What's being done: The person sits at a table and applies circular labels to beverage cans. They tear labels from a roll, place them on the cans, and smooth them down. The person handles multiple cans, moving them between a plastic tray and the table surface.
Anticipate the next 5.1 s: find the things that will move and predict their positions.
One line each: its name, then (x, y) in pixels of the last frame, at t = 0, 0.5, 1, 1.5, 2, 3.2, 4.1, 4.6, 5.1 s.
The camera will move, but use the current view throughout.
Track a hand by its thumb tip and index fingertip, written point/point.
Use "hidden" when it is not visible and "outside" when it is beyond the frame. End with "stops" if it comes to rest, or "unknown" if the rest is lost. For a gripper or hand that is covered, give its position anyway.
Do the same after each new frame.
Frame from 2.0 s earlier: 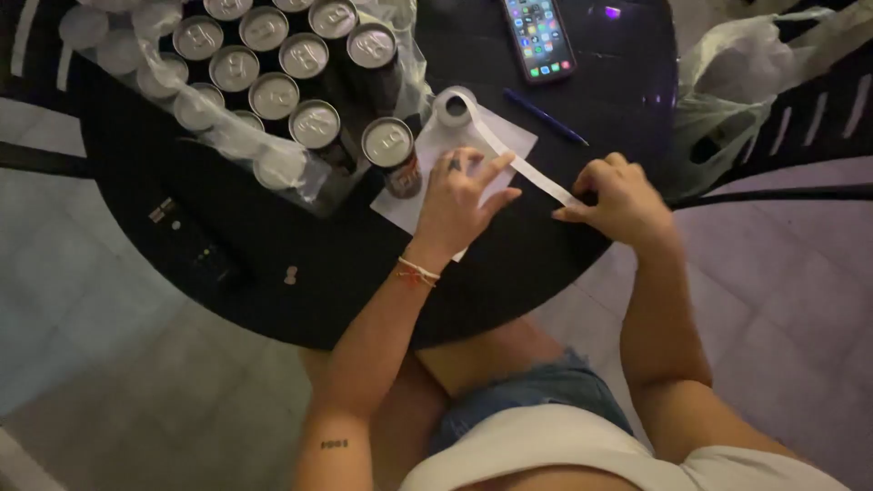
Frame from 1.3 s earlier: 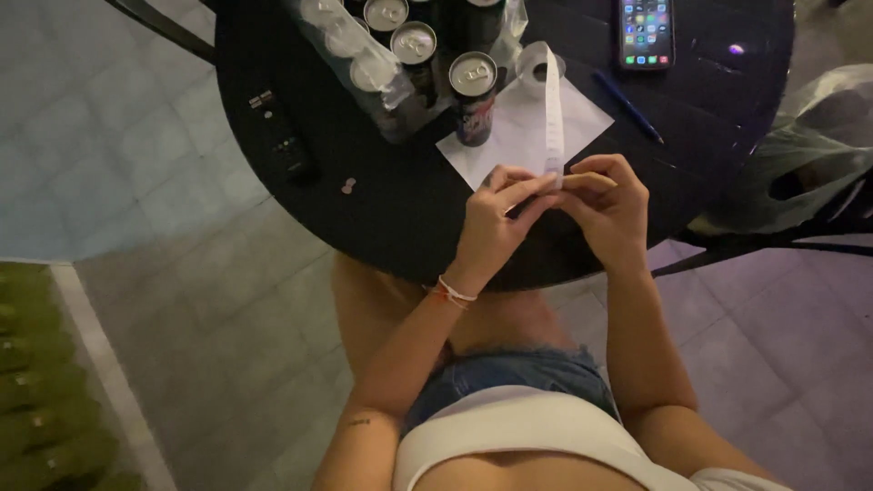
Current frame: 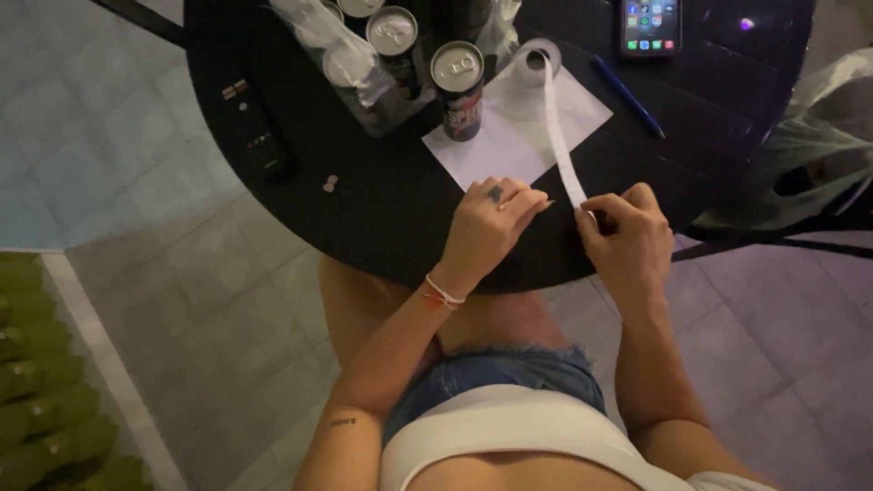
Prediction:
roll of white labels: (543, 76) (523, 75) (490, 84) stops
black beverage can: (458, 90) (458, 90) (461, 88) (460, 91) (456, 85) outside outside stops
black beverage can: (461, 16) (461, 16) (461, 16) (461, 16) (461, 16) (461, 16) outside outside (474, 57)
left hand: (545, 202)/(542, 200) (518, 228)/(521, 211) (480, 126)/(437, 41) (469, 108)/(451, 58) (481, 107)/(453, 50) (477, 124)/(473, 99) (463, 117)/(461, 108) (464, 119)/(463, 112) (449, 116)/(439, 67)
right hand: (583, 210)/(586, 208) (533, 204)/(535, 209) (479, 108)/(481, 116) (498, 98)/(498, 103) (499, 100)/(504, 99) outside outside (447, 13)/outside (461, 38)/outside

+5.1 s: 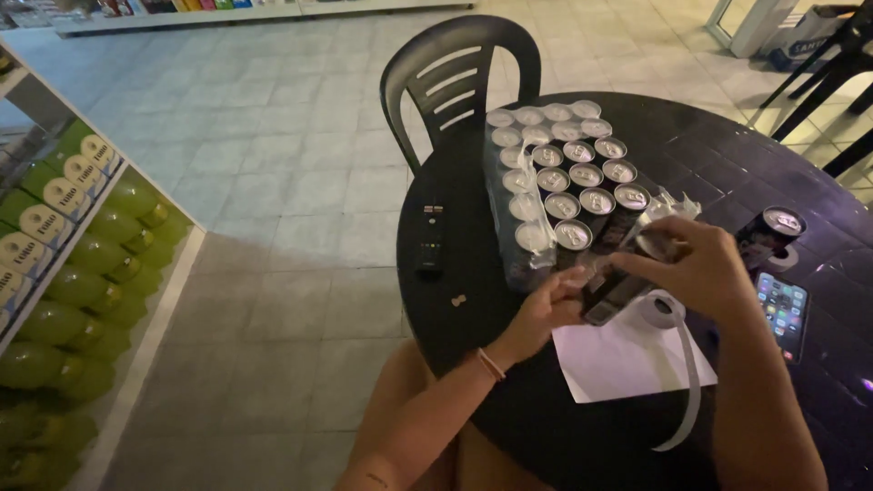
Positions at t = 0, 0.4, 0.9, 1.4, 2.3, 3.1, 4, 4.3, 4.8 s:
roll of white labels: (663, 310) (663, 310) (663, 310) (663, 310) (661, 288) (669, 296) (683, 284) (685, 297) (692, 298)
black beverage can: (625, 280) (603, 278) (602, 282) (601, 292) stops
left hand: (581, 306)/(585, 272) (570, 306)/(594, 291) (589, 317)/(583, 266) (600, 335)/(589, 274) (658, 391)/(632, 348) (640, 350)/(619, 341) (649, 349)/(651, 331) (644, 349)/(645, 339) (634, 357)/(639, 344)
right hand: (619, 264)/(639, 238) (632, 271)/(608, 237) (615, 276)/(625, 252) (608, 299)/(611, 261) (647, 344)/(646, 353) (651, 327)/(650, 340) (655, 339)/(664, 319) (649, 329)/(648, 314) (657, 319)/(657, 308)

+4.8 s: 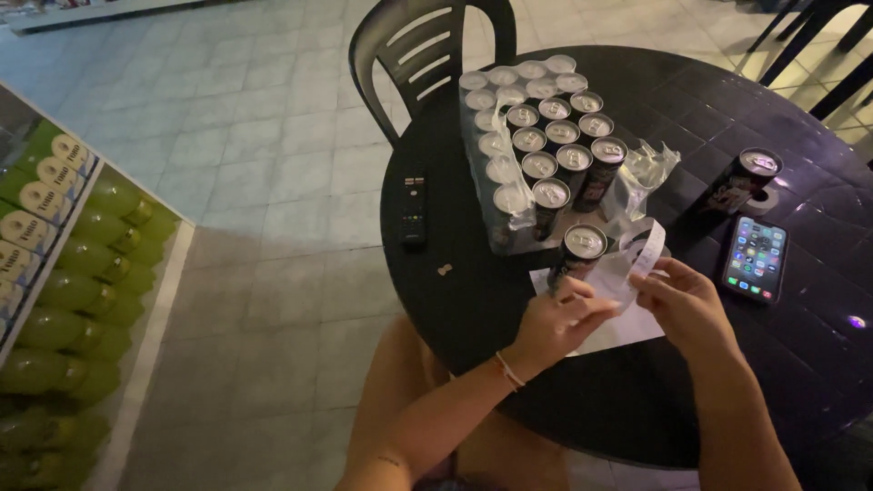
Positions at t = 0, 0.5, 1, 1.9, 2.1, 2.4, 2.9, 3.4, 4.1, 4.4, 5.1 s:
roll of white labels: (647, 251) (644, 252) (644, 256) (647, 261) (647, 262) (649, 262) (655, 262) (661, 263) (656, 261) (653, 262) (650, 250)
black beverage can: (578, 256) (578, 256) (579, 257) (578, 258) (579, 259) (579, 261) (625, 208) (740, 211) (733, 208) stops
black beverage can: (599, 172) (599, 172) (599, 172) (599, 172) (599, 172) (599, 172) (599, 172) (599, 172) (599, 172) (601, 178) (598, 253)
left hand: (611, 314)/(614, 302) (562, 282)/(560, 268) (574, 273)/(554, 267) (594, 279)/(576, 221) (593, 278)/(580, 219) (586, 276)/(582, 217) (649, 240)/(634, 178) (749, 239)/(756, 188) (681, 187)/(705, 154) (596, 185)/(616, 143) (610, 270)/(610, 214)
right hand: (635, 277)/(635, 266) (615, 284)/(620, 269) (598, 294)/(603, 266) (594, 303)/(599, 258) (594, 304)/(598, 260) (596, 303)/(596, 265) (602, 309)/(603, 297) (596, 311)/(593, 306) (587, 314)/(592, 310) (594, 310)/(588, 295) (623, 287)/(622, 271)

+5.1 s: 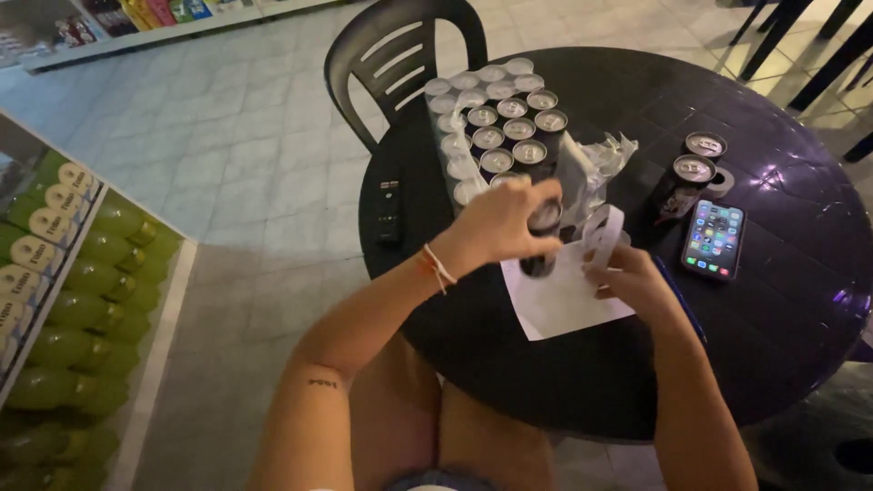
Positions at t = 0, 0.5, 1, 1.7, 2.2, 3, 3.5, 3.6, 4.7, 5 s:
black beverage can: (542, 236) (532, 255) (526, 254) (525, 251) (528, 233) stops
left hand: (560, 253)/(559, 201) (555, 283)/(536, 226) (544, 278)/(563, 222) (523, 262)/(555, 240) (594, 273)/(597, 254) (579, 263)/(581, 254) (570, 269)/(575, 260) (561, 270)/(566, 261) (538, 267)/(521, 276) (541, 268)/(524, 273)
right hand: (587, 272)/(588, 258) (586, 275)/(587, 260) (578, 280)/(580, 269) (574, 294)/(572, 273) (579, 277)/(570, 263) (575, 278)/(567, 277) (578, 277)/(583, 280) (578, 276)/(588, 276) (580, 264)/(586, 260) (577, 264)/(584, 261)

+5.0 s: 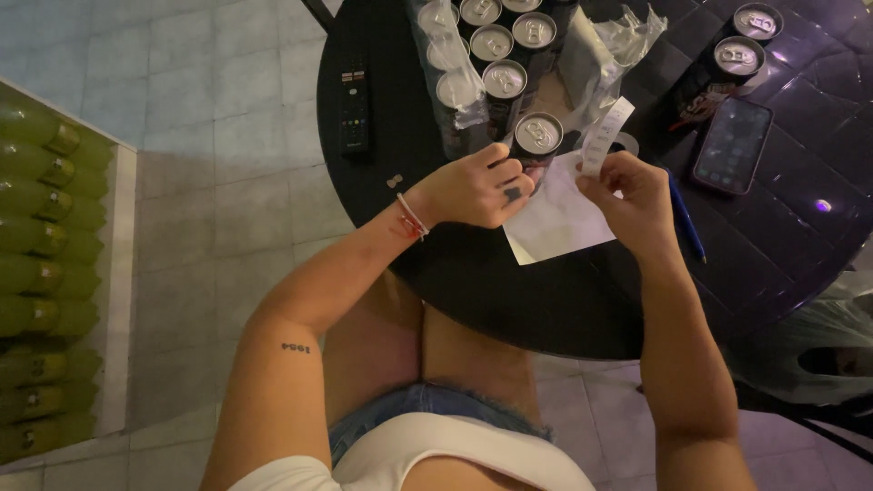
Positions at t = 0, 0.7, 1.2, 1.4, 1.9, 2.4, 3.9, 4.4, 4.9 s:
black beverage can: (535, 149) (535, 149) (537, 148) (558, 141) (686, 29) (698, 30) (701, 18) stops
black beverage can: (502, 95) (502, 95) (502, 95) (502, 95) (502, 95) (502, 95) (503, 106) (594, 55) (646, 39)
left hand: (540, 185)/(518, 191) (524, 144)/(527, 140) (542, 175)/(562, 110) (553, 177)/(585, 104) (665, 40)/outside (691, 52)/outside (495, 105)/(528, 96) (576, 83)/(622, 22) (629, 61)/(677, 5)
right hand: (578, 177)/(586, 174) (581, 177)/(586, 172) (563, 170)/(584, 185) (561, 171)/(579, 186) (559, 170)/(576, 189) (547, 172)/(567, 183) (539, 172)/(555, 185) (537, 176)/(556, 185) (541, 175)/(546, 185)

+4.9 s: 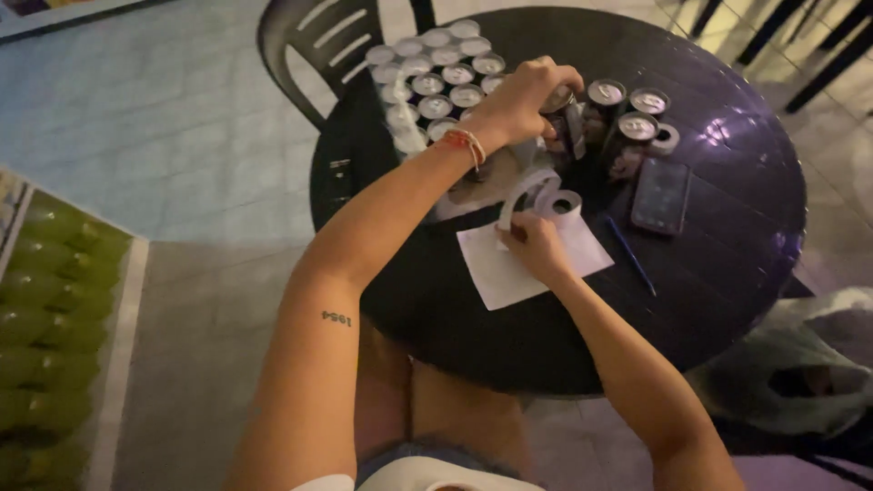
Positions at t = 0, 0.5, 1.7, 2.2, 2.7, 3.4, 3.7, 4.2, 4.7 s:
black beverage can: (559, 120) (582, 145) (588, 140) (580, 140) stops
small white label: hidden hidden hidden hidden hidden hidden (534, 222) (548, 223) (594, 168)
left hand: (553, 136)/(577, 95) (595, 145)/(585, 112) (608, 153)/(607, 95) (511, 220)/(514, 200) (503, 217)/(513, 207) (505, 215)/(506, 213) (525, 219)/(516, 227) (543, 227)/(531, 234) (542, 137)/(584, 106)
right hand: (501, 231)/(507, 239) (499, 232)/(506, 238) (493, 232)/(506, 233) (503, 223)/(505, 227) (515, 230)/(518, 240) (513, 263)/(521, 263) (545, 221)/(549, 236) (557, 227)/(556, 227) (603, 171)/(602, 176)

